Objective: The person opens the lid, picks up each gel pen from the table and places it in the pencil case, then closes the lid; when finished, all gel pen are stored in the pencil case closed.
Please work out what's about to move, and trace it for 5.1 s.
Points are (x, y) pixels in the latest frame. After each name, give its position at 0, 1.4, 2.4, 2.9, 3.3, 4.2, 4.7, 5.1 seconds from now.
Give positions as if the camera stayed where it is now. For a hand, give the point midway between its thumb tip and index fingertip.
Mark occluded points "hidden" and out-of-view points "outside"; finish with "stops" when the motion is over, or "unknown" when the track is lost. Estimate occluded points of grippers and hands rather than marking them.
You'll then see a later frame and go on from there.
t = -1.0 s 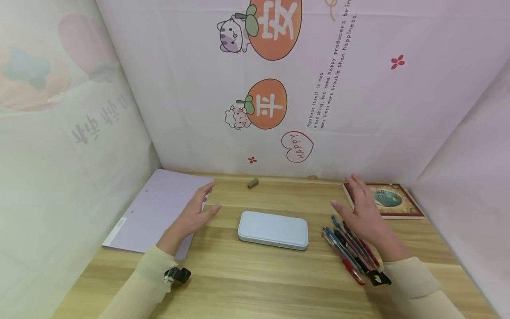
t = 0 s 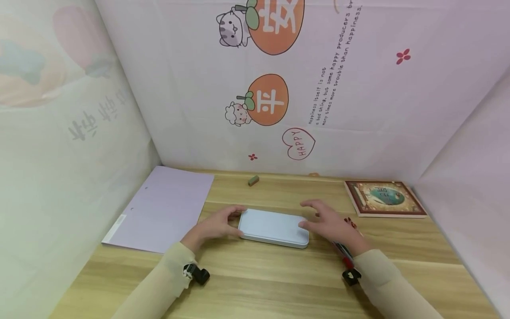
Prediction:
light blue pencil case: (274, 228) (270, 227) (269, 226) (268, 225) (267, 225) (270, 224) (272, 220) (274, 217)
left hand: (251, 221) (255, 224) (259, 222) (266, 223) (266, 224) (254, 213) stops
right hand: (304, 214) (291, 235) (285, 230) (275, 230) (275, 229) (279, 215) (289, 196) (300, 186)

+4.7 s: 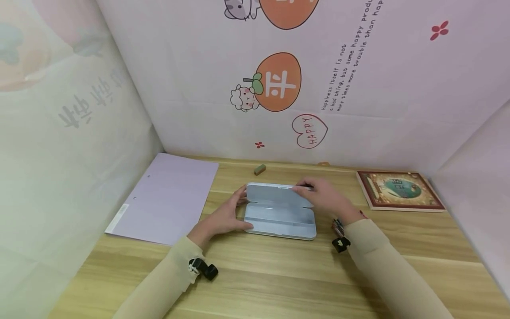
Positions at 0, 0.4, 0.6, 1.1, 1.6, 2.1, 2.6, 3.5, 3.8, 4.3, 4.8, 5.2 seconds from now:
pink and white gel pen: (377, 236) (377, 236) (377, 236) (377, 236) (377, 236) (377, 236) (377, 236) (377, 236) (376, 234) (375, 233) (377, 225) (370, 219)
left hand: (256, 205) (257, 208) (257, 209) (259, 212) (259, 214) (256, 215) stops
right hand: (298, 190) (310, 179) (311, 178) (314, 182) (319, 183) (348, 196) (379, 227) (380, 235) (381, 237) (381, 236) (380, 227) (374, 218)

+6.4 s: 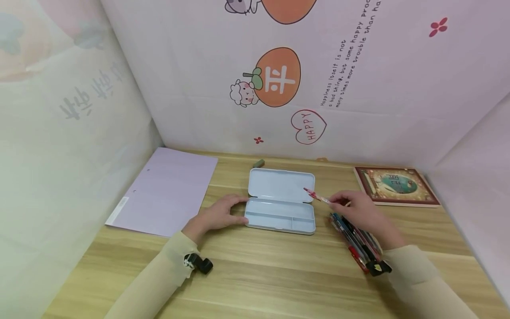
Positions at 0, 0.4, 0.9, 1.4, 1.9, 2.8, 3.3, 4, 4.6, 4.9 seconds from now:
pink and white gel pen: (328, 202) (320, 203) (306, 202) (290, 203) (282, 204) (279, 206) stops
right hand: (333, 203) (325, 204) (312, 204) (298, 204) (288, 205) (286, 206) (291, 203) (342, 207) (374, 226) (375, 233)

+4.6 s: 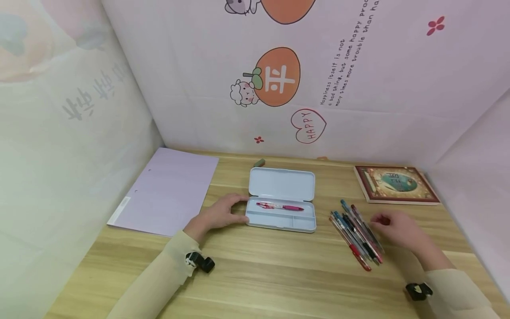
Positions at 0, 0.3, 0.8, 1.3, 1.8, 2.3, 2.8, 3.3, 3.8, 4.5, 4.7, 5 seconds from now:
clear gel pen with maroon cap: (366, 227) (366, 227) (368, 226) (369, 225) (371, 223) (370, 218) (354, 211) (335, 208) (315, 206) (290, 206) (286, 208) (281, 208)
right hand: (374, 224) (375, 231) (377, 233) (379, 232) (379, 230) (377, 224) (362, 217) (342, 213) (324, 210) (300, 210) (296, 210) (291, 211)

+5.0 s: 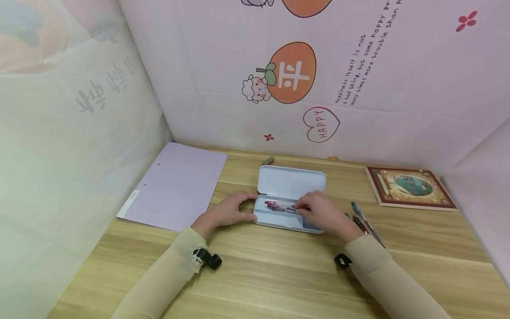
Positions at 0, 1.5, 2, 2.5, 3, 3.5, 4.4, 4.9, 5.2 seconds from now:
clear gel pen with blue cap: (366, 222) (366, 222) (366, 222) (366, 222) (366, 222) (370, 223) (375, 216) (367, 211) (353, 210)
right hand: (301, 211) (305, 207) (339, 209) (374, 220) (381, 235) (382, 236) (387, 227) (380, 220) (367, 219)

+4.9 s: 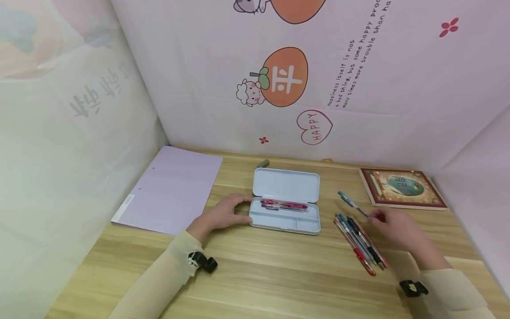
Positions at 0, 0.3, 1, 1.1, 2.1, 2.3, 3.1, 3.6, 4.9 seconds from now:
clear gel pen with blue cap: (360, 211) (346, 210) (307, 207) (303, 207) (284, 211) stops
right hand: (373, 220) (360, 219) (323, 213) (318, 213) (298, 213) (298, 213) (299, 212) (299, 212) (370, 238)

